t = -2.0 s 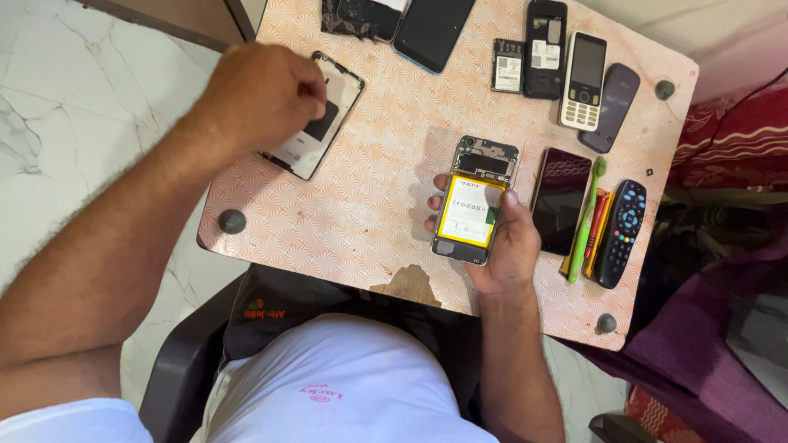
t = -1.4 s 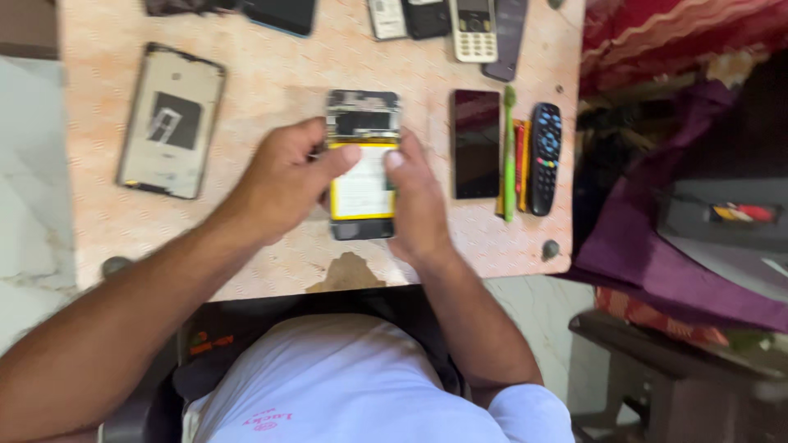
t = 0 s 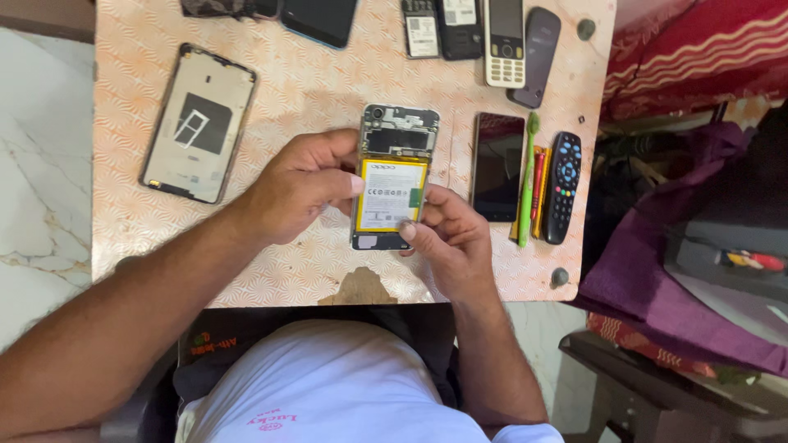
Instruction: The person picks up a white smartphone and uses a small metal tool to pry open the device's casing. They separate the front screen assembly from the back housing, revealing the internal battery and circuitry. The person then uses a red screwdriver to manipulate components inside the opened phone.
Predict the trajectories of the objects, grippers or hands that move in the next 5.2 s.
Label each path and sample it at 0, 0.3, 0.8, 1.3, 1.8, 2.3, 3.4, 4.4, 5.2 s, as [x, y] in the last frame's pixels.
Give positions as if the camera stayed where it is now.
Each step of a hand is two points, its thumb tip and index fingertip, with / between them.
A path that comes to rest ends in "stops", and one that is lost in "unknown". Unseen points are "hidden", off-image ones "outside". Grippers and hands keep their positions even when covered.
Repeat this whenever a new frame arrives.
opened white smartphone with yellow-edged battery: [394, 177] [390, 180] [386, 180] [388, 177] [386, 180] [381, 200] [384, 224] [369, 176] [367, 169]
left hand: [358, 185]/[388, 165] [351, 190]/[385, 171] [350, 191]/[383, 169] [349, 188]/[384, 169] [350, 188]/[382, 170] [358, 199]/[385, 173] [369, 225]/[393, 207] [341, 171]/[366, 142] [338, 164]/[359, 136]
right hand: [406, 227]/[406, 188] [402, 230]/[403, 187] [398, 231]/[399, 186] [397, 228]/[396, 184] [395, 230]/[396, 185] [412, 225]/[409, 192] [435, 203]/[426, 187] [398, 246]/[394, 188] [410, 247]/[394, 184]

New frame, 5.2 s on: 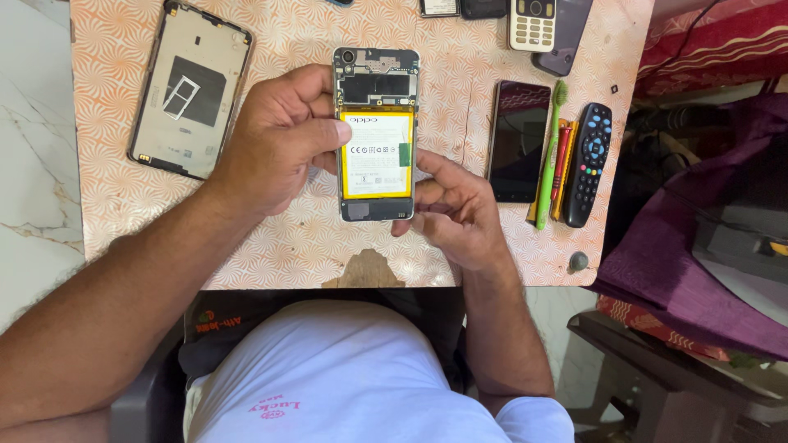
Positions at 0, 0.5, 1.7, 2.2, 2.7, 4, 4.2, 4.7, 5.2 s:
opened white smartphone with yellow-edged battery: [376, 135] [377, 136] [377, 135] [377, 135] [377, 135] [397, 157] [397, 157] [397, 154] [405, 158]
left hand: [343, 130]/[368, 98] [346, 130]/[369, 97] [346, 128]/[370, 97] [349, 129]/[371, 96] [348, 127]/[372, 96] [366, 162]/[396, 113] [367, 162]/[397, 114] [367, 160]/[395, 110] [388, 157]/[380, 96]
right hand: [420, 222]/[405, 153] [420, 223]/[405, 154] [413, 223]/[404, 153] [407, 221]/[403, 152] [405, 221]/[400, 152] [406, 221]/[392, 168] [407, 221]/[392, 170] [413, 218]/[408, 139] [396, 240]/[400, 122]

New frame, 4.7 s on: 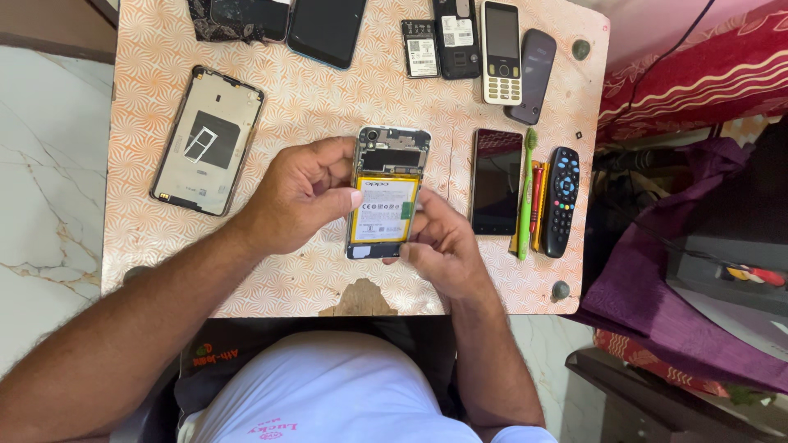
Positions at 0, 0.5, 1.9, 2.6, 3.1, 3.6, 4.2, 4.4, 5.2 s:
opened white smartphone with yellow-edged battery: [387, 193] [393, 196] [387, 201] [397, 205] [396, 208] [369, 186] [366, 194] [364, 199] [372, 199]
left hand: [360, 198]/[384, 155] [377, 195]/[370, 145] [375, 197]/[349, 162] [352, 161]/[353, 139] [351, 161]/[357, 145] [370, 185]/[368, 159] [366, 184]/[360, 121] [363, 188]/[356, 130] [375, 190]/[368, 127]
right hand: [402, 249]/[396, 180] [386, 268]/[389, 165] [388, 275]/[375, 172] [432, 233]/[366, 184] [443, 209]/[367, 191] [361, 226]/[403, 157] [557, 211]/[562, 195] [556, 205]/[561, 163] [545, 187]/[544, 181]

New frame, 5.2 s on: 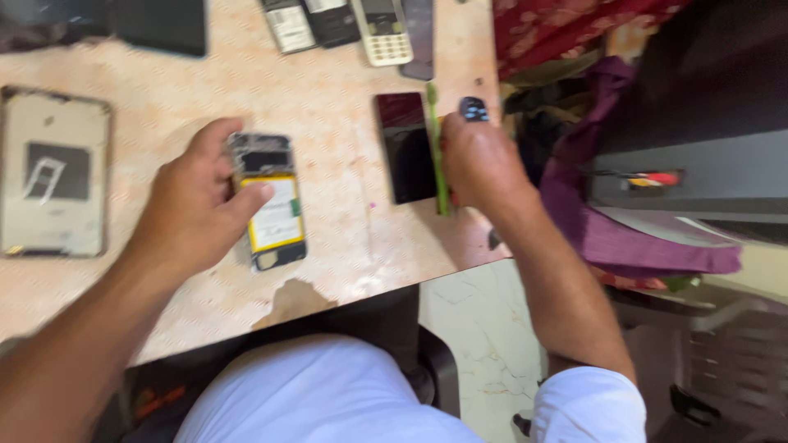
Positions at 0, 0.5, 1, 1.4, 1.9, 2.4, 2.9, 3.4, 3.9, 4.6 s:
opened white smartphone with yellow-edged battery: [268, 201] [261, 202] [257, 200] [262, 196] [257, 183] [245, 177] [256, 182] [250, 184] [241, 175] [237, 162]
red precision screwdriver: [449, 169] [449, 169] [449, 188] [420, 197] [354, 189] [309, 198] [309, 197] [319, 202] [334, 193] [345, 206]
left hand: [267, 191]/[241, 124] [260, 190]/[237, 125] [247, 189]/[219, 119] [254, 193]/[242, 133] [246, 178]/[241, 156] [239, 181]/[240, 151] [246, 186]/[244, 157] [244, 182]/[243, 154] [255, 179]/[250, 139] [251, 175]/[246, 134]
right hand: [455, 145]/[453, 139] [444, 156]/[443, 134] [442, 154]/[444, 131] [462, 190]/[464, 176] [349, 205]/[345, 175] [291, 194]/[298, 175] [298, 189]/[303, 177] [301, 194]/[299, 181] [305, 183]/[303, 187] [370, 179]/[347, 186]

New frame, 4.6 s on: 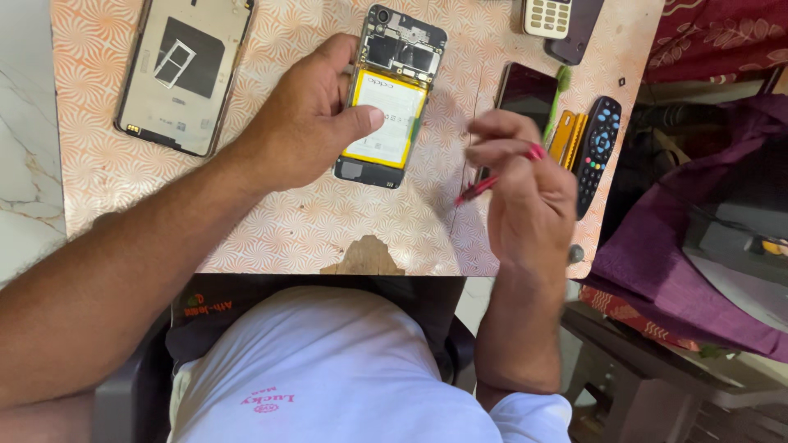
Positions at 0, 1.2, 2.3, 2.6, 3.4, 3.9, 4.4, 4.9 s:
opened white smartphone with yellow-edged battery: [389, 97] [388, 118] stops
red precision screwdriver: [492, 180] [461, 165] [434, 152] [433, 155] [427, 147] [414, 140] [403, 138] [403, 154]
left hand: [380, 115]/[390, 69] [383, 124]/[386, 108] [406, 171]/[401, 154] [402, 178]/[395, 132] [399, 146]/[396, 124] [381, 127]/[389, 115] [378, 121]/[372, 115] [382, 147]/[397, 97]
right hand: [518, 159]/[483, 158] [494, 162]/[517, 123] [459, 156]/[484, 124] [463, 157]/[485, 125] [443, 164]/[466, 149] [421, 169]/[448, 161] [402, 179]/[426, 172] [418, 175]/[441, 172]

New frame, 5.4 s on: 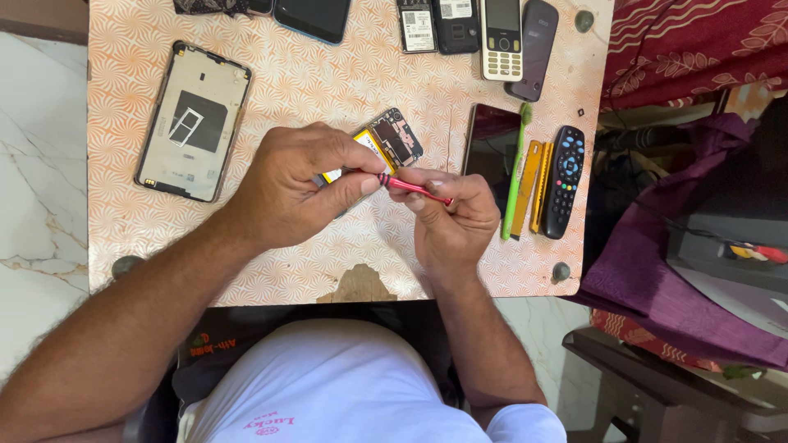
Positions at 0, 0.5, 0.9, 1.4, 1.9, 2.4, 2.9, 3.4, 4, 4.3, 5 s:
red precision screwdriver: [400, 185] [396, 183] [394, 185] [411, 174] [415, 179] [403, 184] [402, 182] [400, 185] [396, 187] [401, 194] [387, 202]
left hand: [377, 183]/[377, 169] [369, 177]/[371, 170] [364, 180]/[368, 174] [337, 142]/[352, 124] [322, 155]/[367, 141] [370, 209]/[365, 151] [377, 187]/[380, 171] [381, 195]/[380, 177] [363, 186]/[367, 177] [359, 202]/[367, 195] [358, 202]/[355, 203]
right hand: [416, 198]/[437, 189] [416, 197]/[435, 187] [418, 196]/[435, 188] [445, 189]/[458, 179] [451, 191]/[462, 180] [436, 197]/[448, 185] [431, 194]/[446, 184] [426, 196]/[441, 183] [426, 196]/[438, 184] [427, 199]/[439, 186] [408, 208]/[426, 199]

